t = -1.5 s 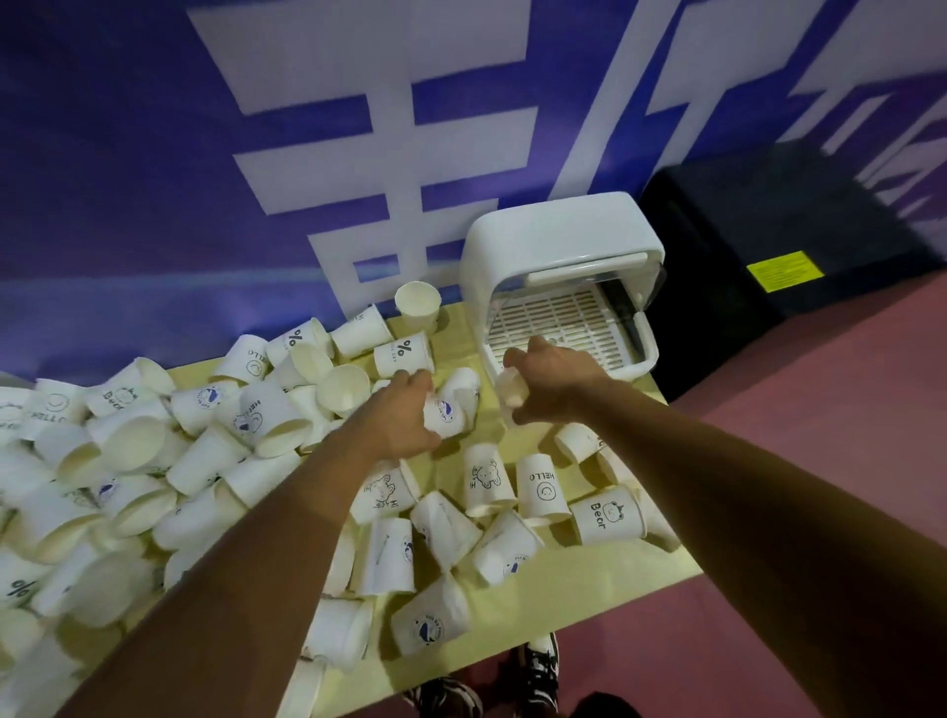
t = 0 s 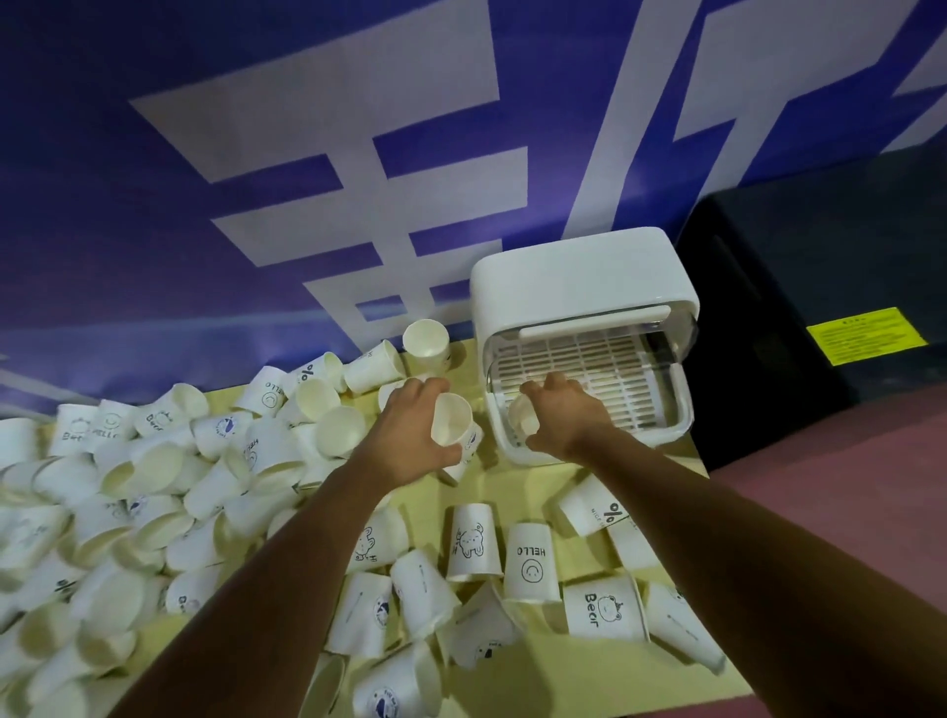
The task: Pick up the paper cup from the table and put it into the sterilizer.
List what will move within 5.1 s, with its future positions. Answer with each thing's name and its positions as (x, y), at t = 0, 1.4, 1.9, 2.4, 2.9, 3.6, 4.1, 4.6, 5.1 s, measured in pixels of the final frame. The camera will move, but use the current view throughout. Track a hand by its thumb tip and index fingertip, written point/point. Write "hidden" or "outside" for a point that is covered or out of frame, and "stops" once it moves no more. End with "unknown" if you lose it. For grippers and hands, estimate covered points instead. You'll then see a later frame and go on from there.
white paper cup with blue whale logo: (450, 420) (499, 394) (530, 392) (516, 403) (526, 411) (534, 411) stops
left hand: (461, 450)/(447, 385) (514, 427)/(487, 347) (471, 441)/(461, 387) (472, 451)/(456, 406) (470, 456)/(453, 406) (275, 507)/(256, 464) outside outside outside
right hand: (531, 439)/(527, 386) (505, 439)/(505, 365) (528, 424)/(542, 362) (519, 436)/(527, 377) (522, 435)/(534, 380) (321, 495)/(319, 422) (6, 614)/(18, 527) outside outside

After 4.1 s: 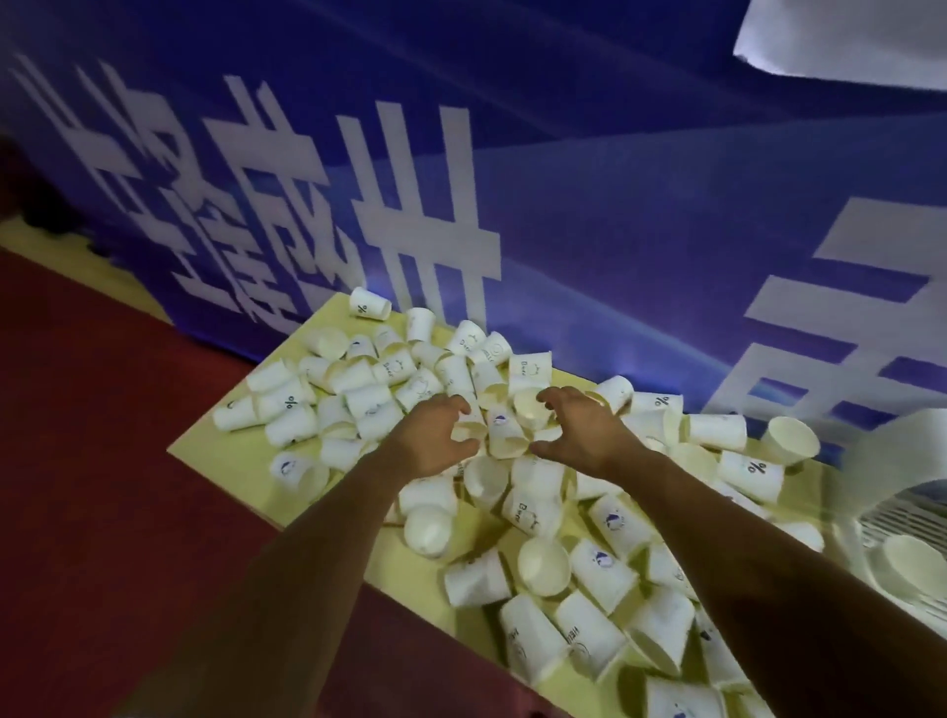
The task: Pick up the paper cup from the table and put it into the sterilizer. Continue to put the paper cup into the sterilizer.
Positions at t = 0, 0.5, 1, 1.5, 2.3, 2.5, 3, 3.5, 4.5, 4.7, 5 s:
white paper cup with blue whale logo: (237, 415) (237, 415) (237, 415) (243, 410) (237, 404) (238, 394) (318, 367) (492, 387) (827, 512) (878, 528) (881, 543)
white paper cup with percent sign: (284, 400) (284, 400) (284, 400) (284, 400) (272, 379) (284, 368) (370, 360) (577, 410) outside outside outside
left hand: (479, 441)/(468, 410) (355, 428)/(345, 402) (260, 413)/(255, 393) (231, 423)/(228, 392) (225, 418)/(225, 393) (227, 410)/(224, 386) (314, 384)/(312, 352) (490, 412)/(491, 370) (792, 537)/(796, 489) (847, 553)/(837, 500) (855, 575)/(835, 521)
right hand: (529, 444)/(539, 394) (404, 415)/(404, 371) (309, 399)/(308, 371) (287, 385)/(284, 371) (283, 381)/(281, 351) (290, 375)/(295, 340) (371, 376)/(390, 337) (570, 430)/(593, 380) (927, 590)/outside outside (936, 569)/outside

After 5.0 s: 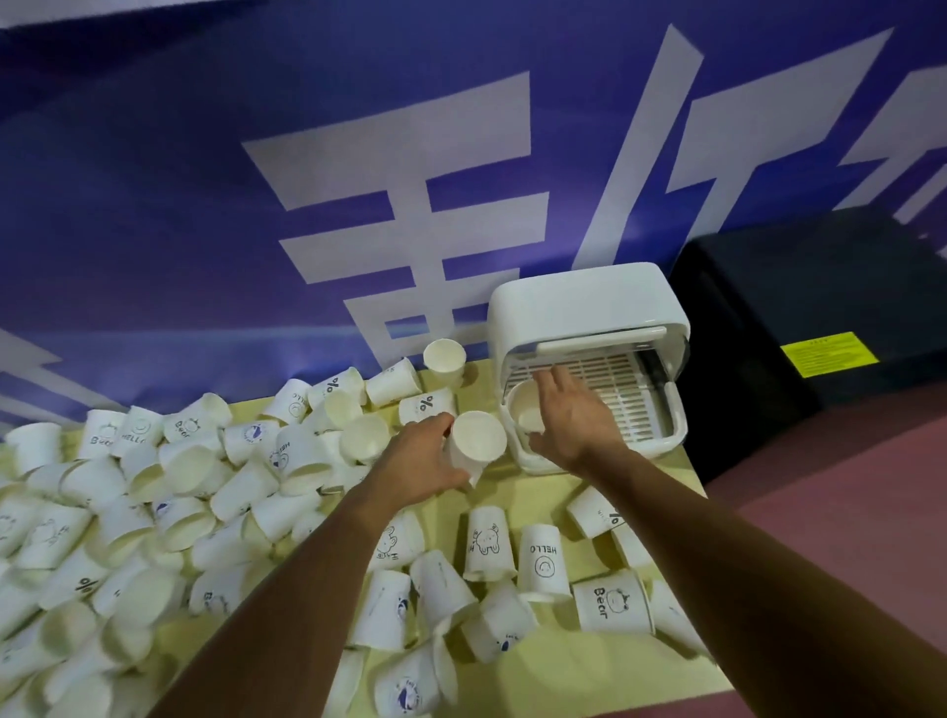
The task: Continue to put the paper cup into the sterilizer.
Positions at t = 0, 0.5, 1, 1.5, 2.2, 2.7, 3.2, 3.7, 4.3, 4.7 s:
white paper cup with blue whale logo: (475, 443) (469, 441) (489, 429) (534, 423) (541, 415) (538, 419) stops
white paper cup with percent sign: (528, 406) (535, 405) (534, 427) hidden hidden hidden hidden hidden hidden hidden
left hand: (474, 479)/(461, 433) (469, 473)/(457, 430) (491, 464)/(476, 418) (511, 461)/(497, 408) (473, 461)/(462, 417) (418, 456)/(401, 415) (161, 554)/(143, 511) outside outside outside
right hand: (528, 434)/(537, 380) (541, 434)/(548, 381) (499, 434)/(521, 401) (521, 436)/(543, 390) (537, 438)/(552, 388) (463, 436)/(462, 389) (208, 517)/(214, 458) outside outside outside

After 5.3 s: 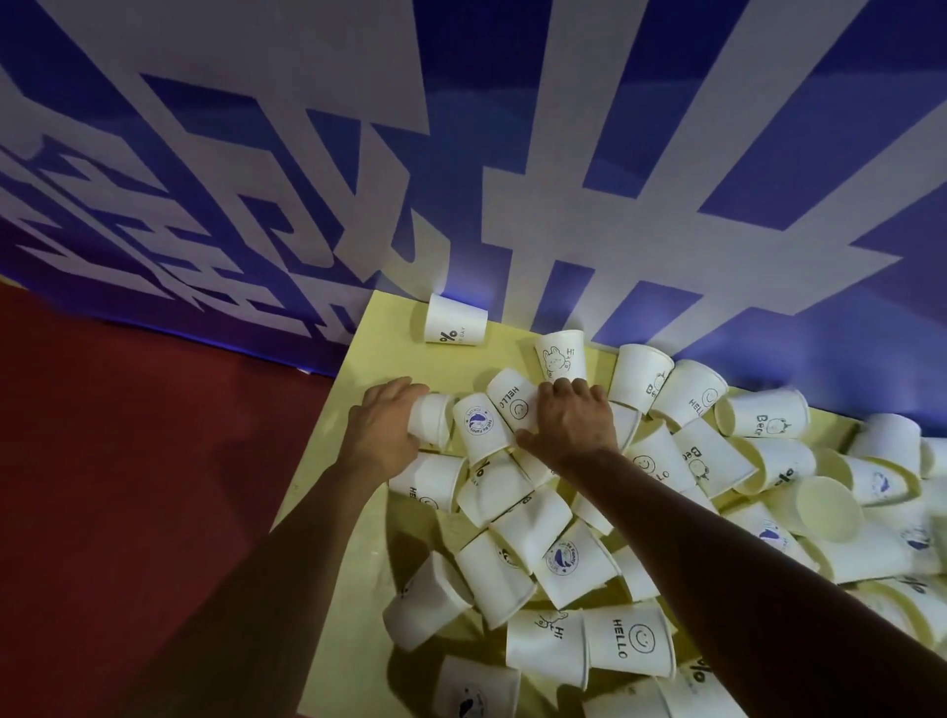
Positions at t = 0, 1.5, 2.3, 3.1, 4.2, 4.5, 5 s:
white paper cup: (429, 419) (677, 504) outside outside outside outside outside
white paper cup with HELLO smiley: (515, 398) (937, 619) outside outside outside stops
left hand: (405, 436)/(425, 385) (699, 552)/(663, 471) outside outside outside outside outside
right hand: (515, 425)/(545, 395) (860, 602)/(897, 522) outside outside outside outside outside

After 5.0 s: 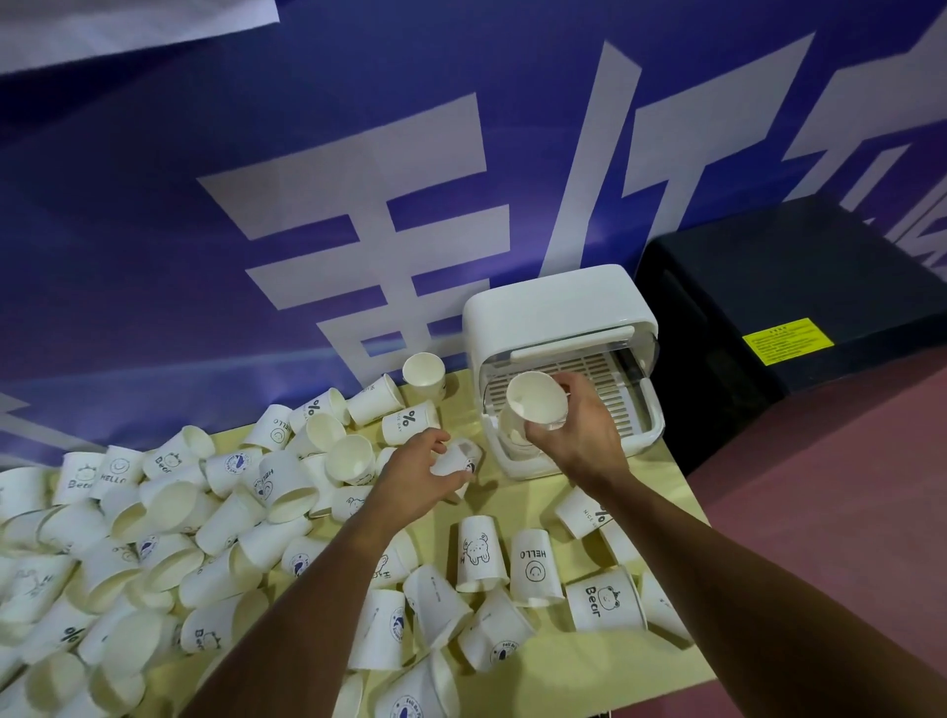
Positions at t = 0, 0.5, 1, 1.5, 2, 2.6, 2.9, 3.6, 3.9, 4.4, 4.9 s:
white paper cup: (534, 404) (523, 421) stops
white paper cup with blue whale logo: outside outside outside outside outside outside outside outside outside outside (116, 546)
left hand: (469, 472)/(449, 436) (447, 469)/(429, 433) (286, 507)/(266, 470) (65, 647)/(38, 611) outside outside outside outside outside outside outside
right hand: (524, 426)/(552, 381) (512, 442)/(537, 392) (344, 472)/(364, 410) (127, 586)/(150, 510) outside outside outside outside outside outside (63, 589)/(133, 510)

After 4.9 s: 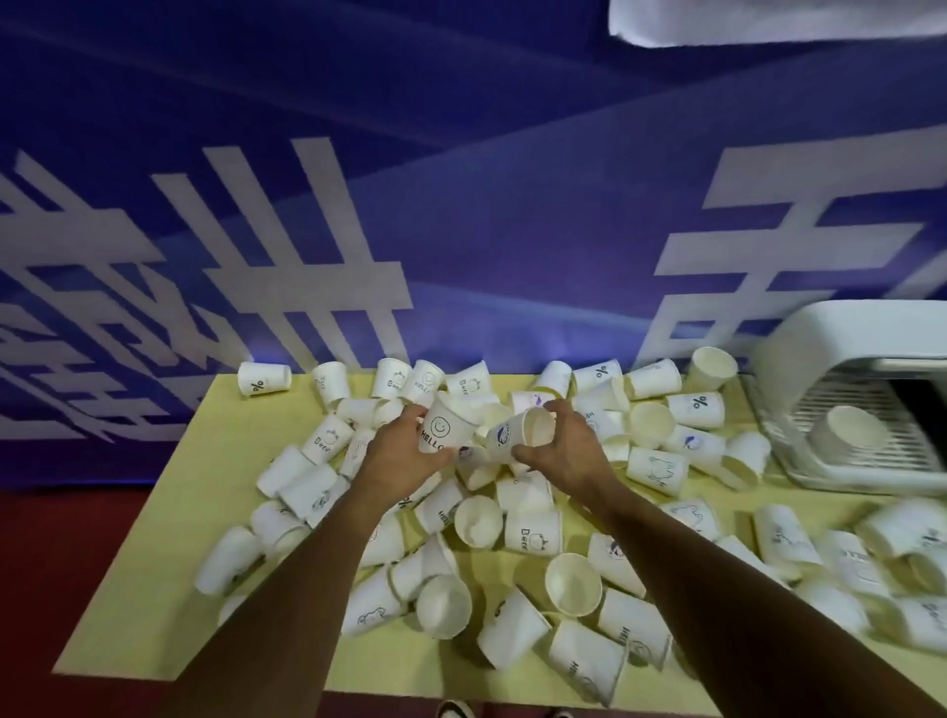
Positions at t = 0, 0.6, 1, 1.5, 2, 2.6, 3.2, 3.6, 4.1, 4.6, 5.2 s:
white paper cup with HELLO smiley: (445, 425) (625, 418) (773, 427) (785, 434) (818, 426) (900, 406) (862, 427) (864, 429) (864, 429) hidden hidden
white paper cup with blue whale logo: (518, 432) (711, 443) (876, 414) (871, 421) hidden hidden hidden hidden hidden hidden hidden
left hand: (461, 449)/(432, 415) (644, 445)/(615, 412) (805, 453)/(771, 411) (815, 456)/(782, 418) (853, 446)/(814, 410) (851, 449)/(813, 414) (814, 460)/(781, 426) (767, 468)/(730, 436) (574, 524)/(541, 492) (395, 531)/(370, 507) (299, 459)/(285, 450)
right hand: (512, 450)/(545, 406) (703, 456)/(729, 418) (887, 435)/(909, 393) (878, 443)/(902, 396) (878, 415)/(877, 400) (931, 407)/(944, 380) (890, 434)/(910, 406) (815, 440)/(810, 402) (627, 487)/(622, 442) (457, 483)/(461, 436) (354, 433)/(370, 402)

